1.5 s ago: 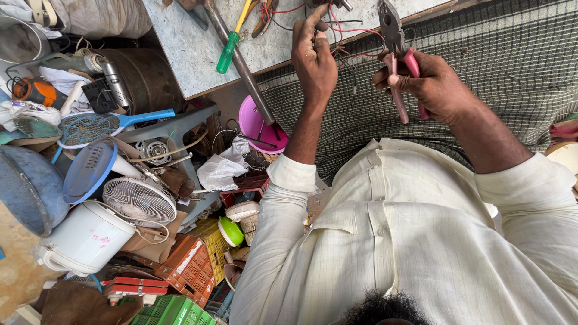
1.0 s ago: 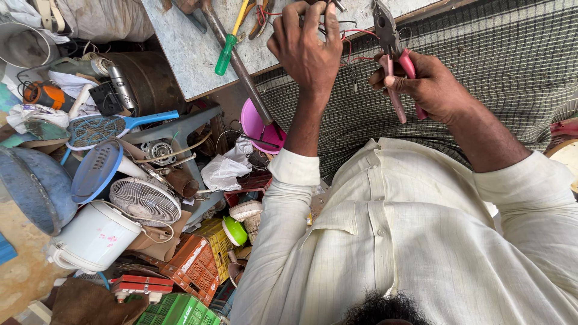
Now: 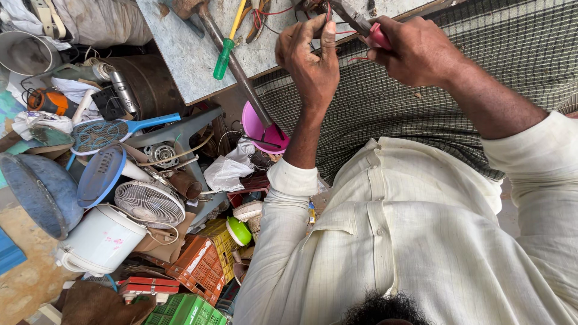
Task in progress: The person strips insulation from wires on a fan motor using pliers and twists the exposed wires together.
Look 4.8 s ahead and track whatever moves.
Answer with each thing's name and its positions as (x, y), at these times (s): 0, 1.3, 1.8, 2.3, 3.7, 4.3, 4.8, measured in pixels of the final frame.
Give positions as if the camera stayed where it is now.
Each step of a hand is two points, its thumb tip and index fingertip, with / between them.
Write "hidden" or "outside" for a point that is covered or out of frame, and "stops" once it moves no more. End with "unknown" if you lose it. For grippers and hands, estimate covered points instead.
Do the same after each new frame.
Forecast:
pink-handled pliers: (364, 26) (366, 35) (352, 40) (369, 21) outside outside outside
fan motor with wires: (312, 8) hidden hidden outside outside outside outside
right hand: (370, 55)/(377, 39) (366, 58)/(369, 68) (358, 78)/(357, 68) (378, 63)/(384, 22) (428, 46)/outside (418, 16)/outside (423, 14)/outside

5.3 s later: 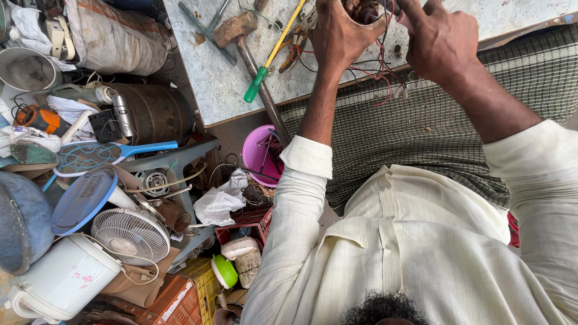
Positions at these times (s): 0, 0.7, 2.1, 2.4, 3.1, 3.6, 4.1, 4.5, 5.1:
pink-handled pliers: (399, 13) (404, 7) (363, 42) (363, 44) (380, 26) (384, 54) (380, 70) (376, 97) (397, 95)
fan motor with wires: (364, 9) (375, 3) (339, 23) (339, 24) (339, 21) (347, 29) (348, 28) (343, 26) (346, 32)
left hand: (384, 20)/outside (396, 13)/outside outside/(325, 18) outside/(327, 11) (316, 5)/outside (330, 14)/outside (339, 21)/(334, 11) (330, 16)/(326, 8) (377, 77)/(361, 53)
right hand: (419, 36)/outside (418, 38)/outside (364, 57)/(362, 62) (363, 59)/(360, 62) (389, 44)/(389, 20) (410, 63)/(392, 38) (395, 84)/(388, 62) (395, 118)/(381, 107) (409, 120)/(402, 105)

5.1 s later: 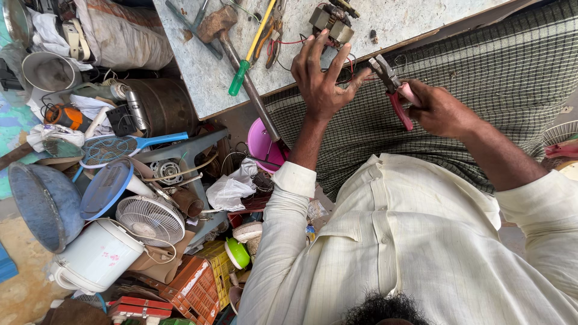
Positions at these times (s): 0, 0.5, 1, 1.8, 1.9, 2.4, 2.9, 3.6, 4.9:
pink-handled pliers: (393, 85) (382, 86) (356, 89) (352, 85) (352, 85) (353, 83) (350, 81) (398, 80) (336, 75)
left hand: (368, 69)/(348, 44) (332, 63)/(322, 60) (317, 70)/(313, 67) (320, 59)/(314, 55) (321, 59)/(315, 55) (274, 70)/(264, 63) (317, 51)/(310, 41) (322, 55)/(315, 55) (300, 34)/(301, 40)
right hand: (406, 111)/(398, 95) (396, 113)/(384, 94) (368, 114)/(360, 103) (365, 109)/(357, 94) (364, 109)/(357, 94) (364, 107)/(356, 92) (363, 107)/(353, 91) (387, 121)/(395, 99) (355, 113)/(341, 78)

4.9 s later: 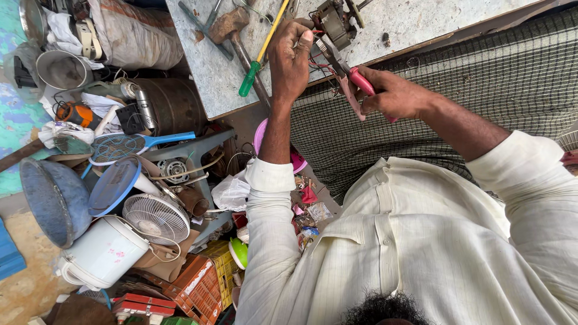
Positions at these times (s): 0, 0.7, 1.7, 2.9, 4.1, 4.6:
pink-handled pliers: (343, 72) (357, 70) (346, 62) (338, 62) (338, 59) (336, 30)
left hand: (309, 30)/(309, 37) (303, 32)/(304, 33) (322, 34)/(315, 36) (323, 46)/(320, 44) (316, 43)/(317, 44) (273, 29)/(278, 28)
right hand: (362, 110)/(348, 76) (385, 117)/(368, 99) (359, 104)/(347, 80) (353, 107)/(347, 91) (339, 78)/(335, 85) (339, 44)/(333, 60)

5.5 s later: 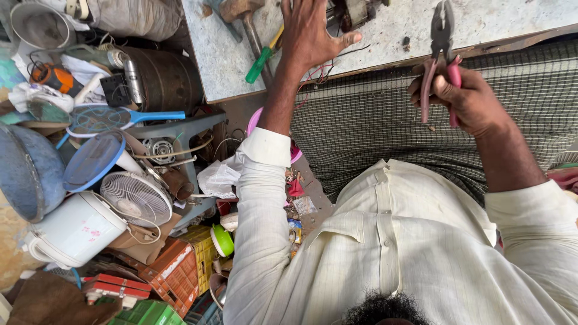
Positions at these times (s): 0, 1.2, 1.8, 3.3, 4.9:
pink-handled pliers: (442, 51) (405, 77) (389, 66) (374, 83) (374, 80)
fan motor with wires: (356, 11) (368, 20) (366, 17) (369, 23) (369, 23)
left hand: (363, 38)/outside (349, 25)/(347, 5) (367, 29)/(355, 27) (355, 54)/(345, 57) (289, 2)/(279, 5)
right hand: (435, 83)/(420, 75) (402, 104)/(396, 95) (387, 85)/(387, 84) (375, 103)/(371, 102) (380, 93)/(369, 101)

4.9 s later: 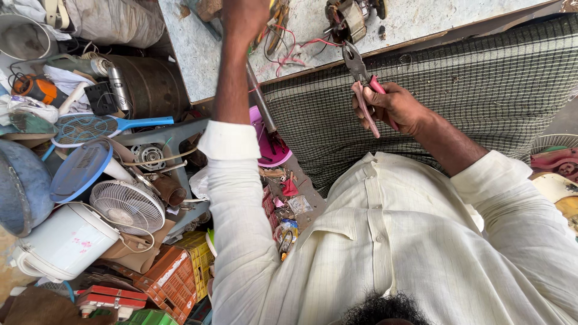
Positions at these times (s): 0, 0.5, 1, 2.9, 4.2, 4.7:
pink-handled pliers: (360, 75) (357, 56) (358, 74) (398, 55) (416, 74) (389, 73)
fan motor with wires: (350, 18) (350, 18) (357, 18) hidden (335, 14) (347, 14)
right hand: (366, 87)/(356, 96) (357, 73)/(350, 80) (366, 91)/(355, 99) (400, 86)/(402, 78) (406, 91)/(407, 72) (391, 104)/(375, 89)

